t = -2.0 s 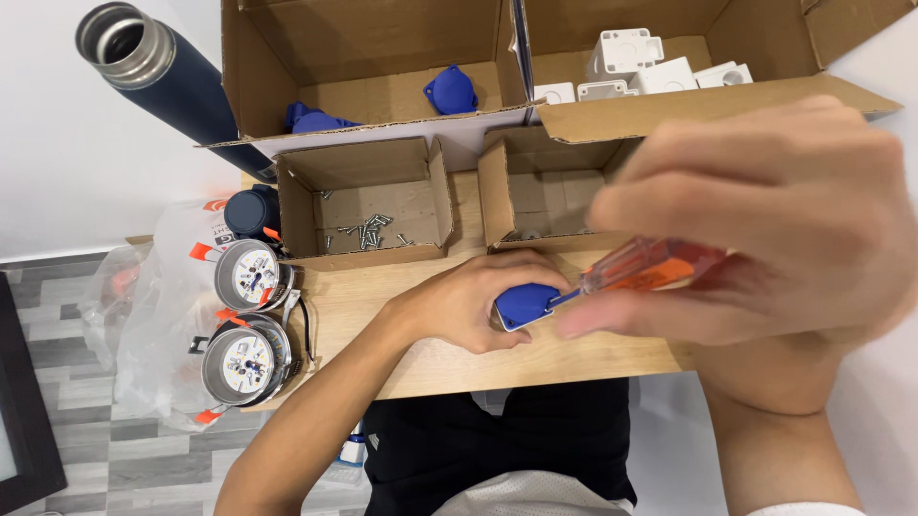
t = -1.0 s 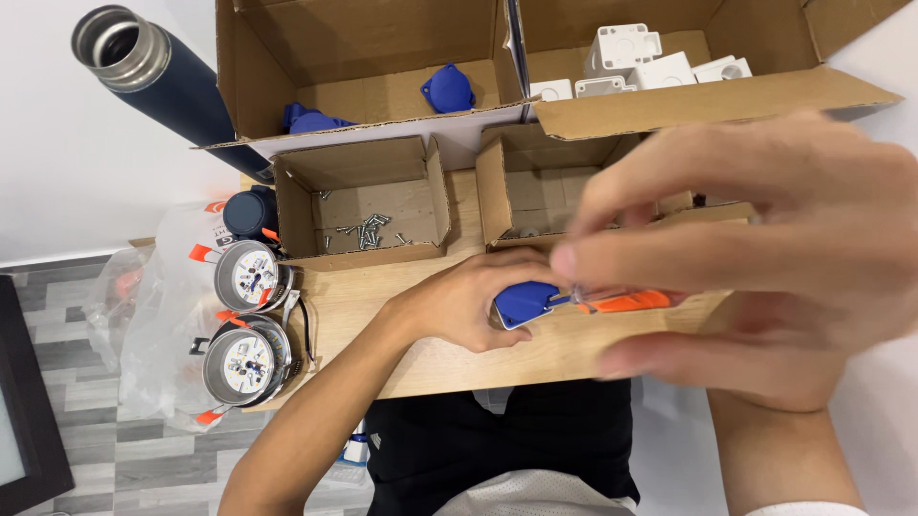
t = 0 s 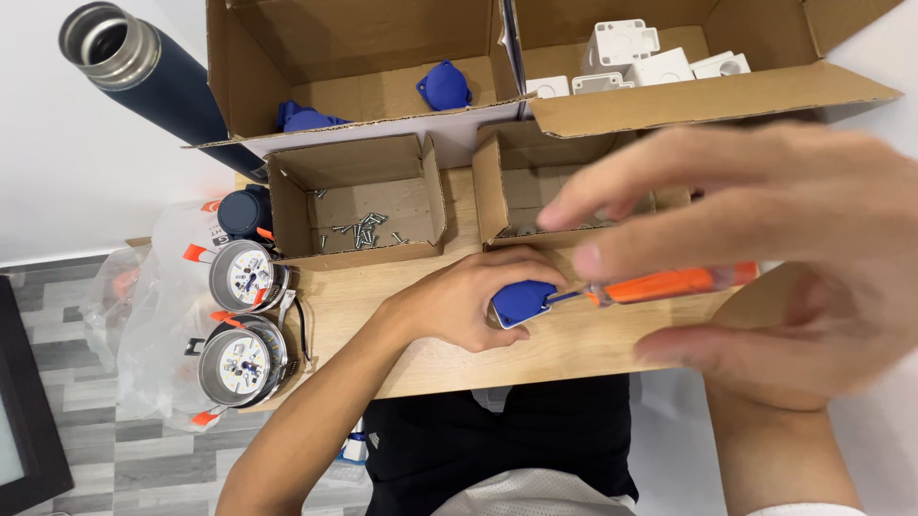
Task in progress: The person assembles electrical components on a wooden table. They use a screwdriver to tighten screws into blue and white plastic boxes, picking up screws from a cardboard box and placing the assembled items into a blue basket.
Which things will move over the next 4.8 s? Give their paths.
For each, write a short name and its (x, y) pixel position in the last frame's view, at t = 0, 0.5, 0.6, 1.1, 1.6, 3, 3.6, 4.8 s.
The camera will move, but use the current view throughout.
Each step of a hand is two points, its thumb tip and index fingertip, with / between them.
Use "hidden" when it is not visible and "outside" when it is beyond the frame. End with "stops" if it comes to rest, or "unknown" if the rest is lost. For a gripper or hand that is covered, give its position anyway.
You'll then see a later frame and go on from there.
orange-handled screwdriver: (610, 292) (622, 285) (608, 287) (609, 284) (618, 304) hidden (347, 190) (656, 337)
white socket box with blue cover: (521, 302) (521, 302) (521, 304) (521, 302) (520, 302) (543, 308) (538, 306) (522, 300)
left hand: (523, 335)/(562, 286) (525, 336)/(564, 285) (525, 335)/(566, 287) (524, 334)/(563, 286) (523, 334)/(561, 286) (538, 342)/(561, 276) (542, 350)/(555, 271) (429, 372)/(414, 358)
right hand: (649, 330)/(602, 276) (610, 385)/(612, 248) (616, 422)/(623, 251) (702, 306)/(662, 270) (695, 290)/(635, 356) unknown

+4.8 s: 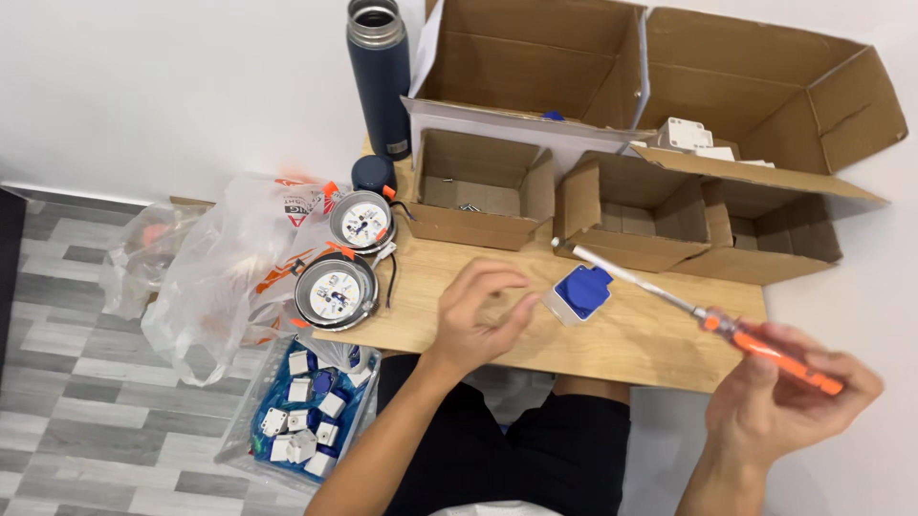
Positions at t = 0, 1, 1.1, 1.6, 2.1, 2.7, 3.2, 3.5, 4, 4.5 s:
orange-handled screwdriver: (711, 321) (610, 418) (610, 417) (593, 409) (590, 414) (625, 425) (664, 402) (782, 391) (714, 282) (686, 278)
small silver screw: (555, 242) (482, 373) (481, 368) (455, 363) (451, 354) (475, 372) (501, 353) (583, 376) (607, 287) (606, 279)
left hand: (539, 297)/(532, 282) (480, 361)/(483, 359) (478, 359)/(479, 358) (447, 354)/(452, 354) (440, 346)/(445, 351) (463, 372)/(452, 370) (489, 358)/(479, 354) (579, 371)/(577, 345) (596, 322)/(613, 280) (600, 318)/(613, 280)
right hand: (755, 356)/(812, 361) (651, 436)/(675, 427) (650, 435)/(672, 426) (632, 429)/(664, 422) (624, 449)/(654, 455) (666, 450)/(719, 439) (722, 424)/(777, 410) (890, 403)/(811, 373) (736, 290)/(764, 251) (723, 295)/(779, 241)

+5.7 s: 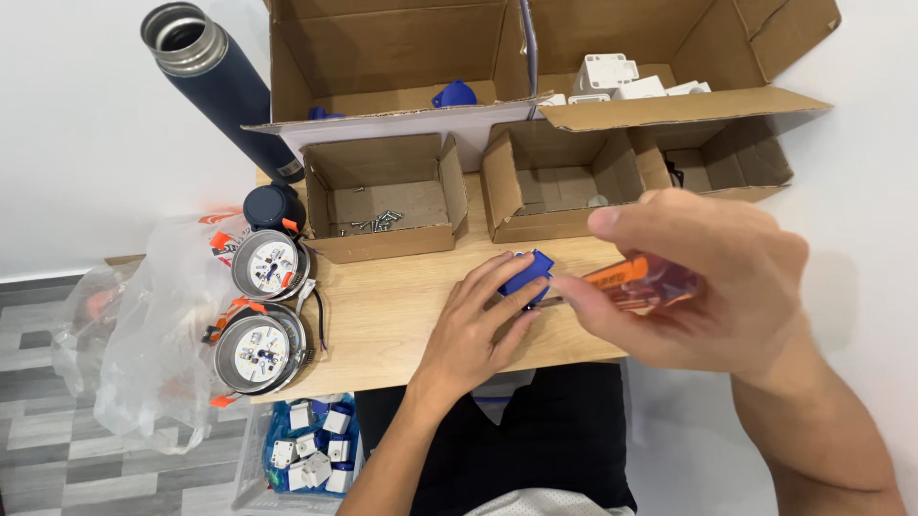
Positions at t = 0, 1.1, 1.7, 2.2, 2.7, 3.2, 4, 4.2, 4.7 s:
orange-handled screwdriver: (602, 287) (599, 286) (606, 296) (600, 272) (622, 277) (645, 255) (617, 305) (621, 303) (632, 296)
left hand: (535, 311)/(545, 280) (537, 316)/(544, 284) (539, 317)/(545, 281) (536, 317)/(531, 304) (539, 314)/(541, 288) (519, 311)/(528, 281) (527, 313)/(533, 286) (529, 309)/(536, 283) (546, 318)/(545, 285)
right hand: (560, 273)/(602, 223) (544, 259)/(612, 268) (642, 290)/(590, 291) (535, 283)/(629, 260) (614, 299)/(586, 245) (548, 299)/(596, 258) (548, 258)/(560, 240) (534, 325)/(563, 225) (609, 329)/(565, 231)

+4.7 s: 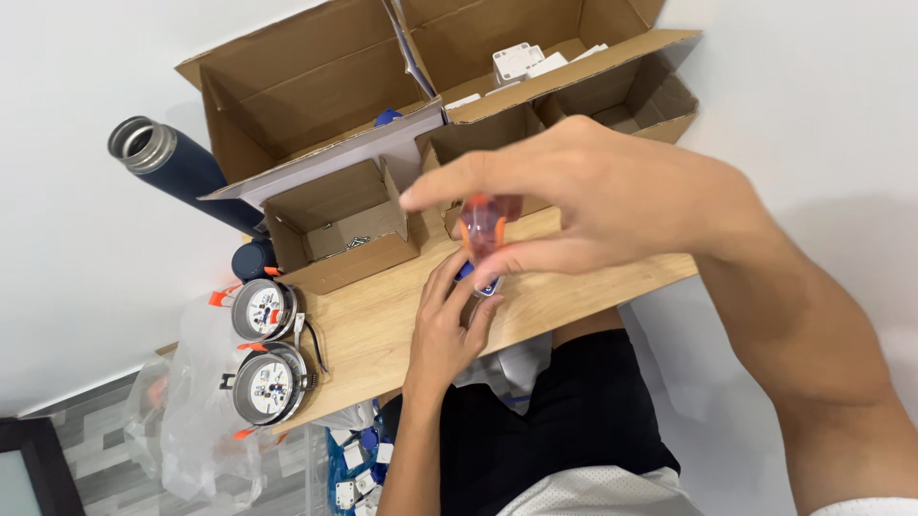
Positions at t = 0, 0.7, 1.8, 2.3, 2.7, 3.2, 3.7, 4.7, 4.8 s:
orange-handled screwdriver: (483, 244) (480, 282) (501, 271) (489, 247) (496, 231) (483, 228) (464, 247) (458, 250) (462, 243)
small silver screw: hidden (465, 423) (476, 417) (498, 386) (517, 341) (522, 317) (495, 371) (471, 379) (468, 368)
right hand: (475, 276)/(411, 208) (450, 301)/(394, 240) (486, 290)/(454, 250) (463, 246)/(479, 193) (426, 241)/(516, 175) (483, 218)/(449, 208) (443, 254)/(455, 214) (444, 244)/(446, 210) (454, 232)/(447, 197)

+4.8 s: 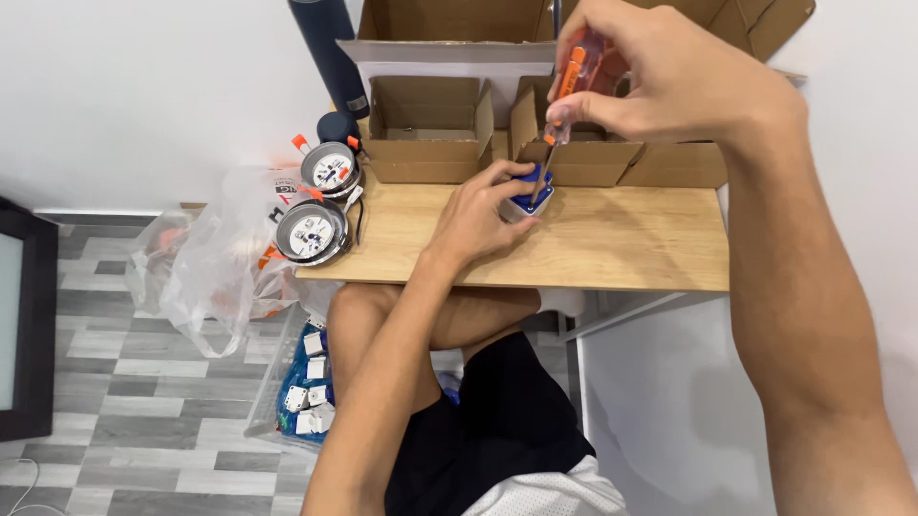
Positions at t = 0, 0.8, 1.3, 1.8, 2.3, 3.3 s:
orange-handled screwdriver: (558, 125) (578, 27) (457, 54) (450, 59) (479, 30) hidden
white socket box with blue cover: (528, 192) (571, 211) (573, 201) (555, 171) (553, 152) (553, 152)
small silver screw: (532, 205) hidden hidden hidden (557, 173) (557, 173)
left hand: (535, 222)/(537, 189) (598, 222)/(576, 204) (595, 210)/(581, 201) (586, 190)/(567, 175) outside outside
right hand: (556, 113)/(566, 78) (608, 43)/outside (472, 67)/(461, 45) (476, 61)/(463, 37) (499, 42)/(495, 6) unknown

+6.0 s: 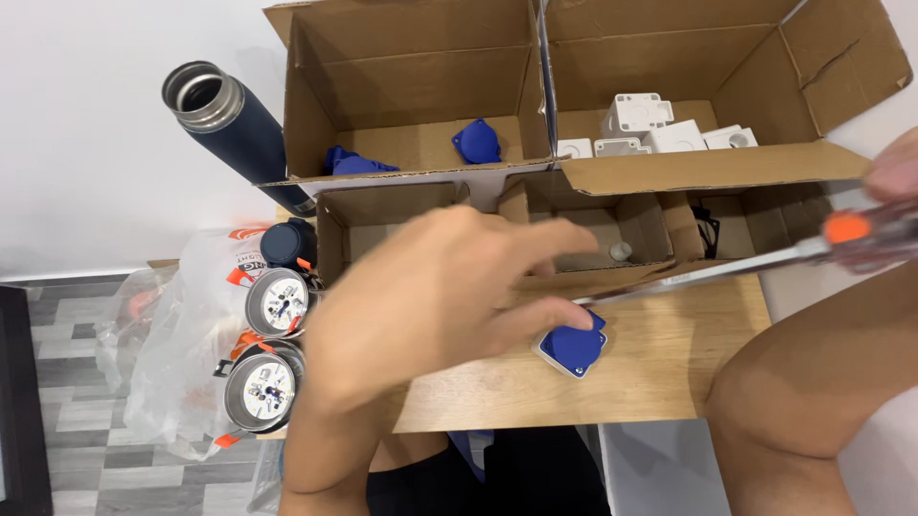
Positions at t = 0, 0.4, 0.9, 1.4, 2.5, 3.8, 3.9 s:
orange-handled screwdriver: hidden (809, 322) (780, 349) (706, 331) (694, 341) (693, 337) (688, 335)
white socket box with blue cover: (572, 343) (587, 358) (582, 344) (568, 345) (556, 353) stops
small silver screw: (579, 371) (575, 369) (571, 366) (567, 364) (562, 376) stops
small silver screw: hidden (615, 366) (661, 367) (619, 340) (640, 337) (627, 342) (626, 342)
left hand: (581, 318)/(578, 265) (547, 349)/(592, 361) (612, 370)/(587, 317) (583, 390)/(595, 316) (579, 406)/(595, 340) (574, 400)/(587, 344) (573, 400)/(587, 344)

